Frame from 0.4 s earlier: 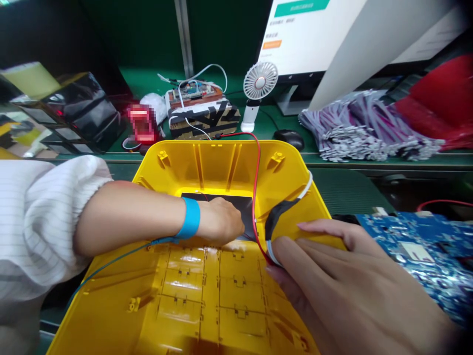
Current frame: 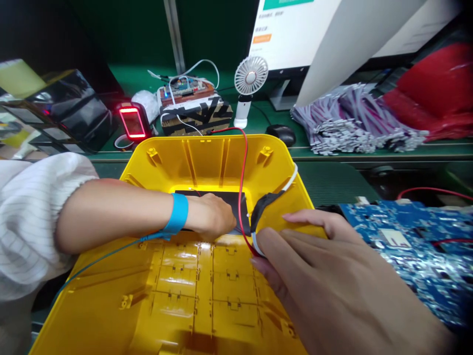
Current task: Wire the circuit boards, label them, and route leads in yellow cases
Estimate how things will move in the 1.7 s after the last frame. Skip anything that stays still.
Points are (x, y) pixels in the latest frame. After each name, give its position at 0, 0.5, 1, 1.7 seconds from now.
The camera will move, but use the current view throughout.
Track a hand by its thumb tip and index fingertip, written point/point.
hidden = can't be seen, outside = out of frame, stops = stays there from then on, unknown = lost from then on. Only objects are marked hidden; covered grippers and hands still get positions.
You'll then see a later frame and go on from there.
yellow plastic case: (207, 251) (207, 253) (206, 250) (218, 247)
bundle of red lead and black-wrapped white cable: (253, 227) (253, 227) (253, 227) (270, 223)
left hand: (210, 237)/(215, 234) (211, 238)/(215, 234) (211, 239)/(214, 237) (234, 247)/(228, 235)
right hand: (260, 250)/(265, 271) (262, 250)/(272, 277) (259, 249)/(264, 270) (278, 245)/(287, 267)

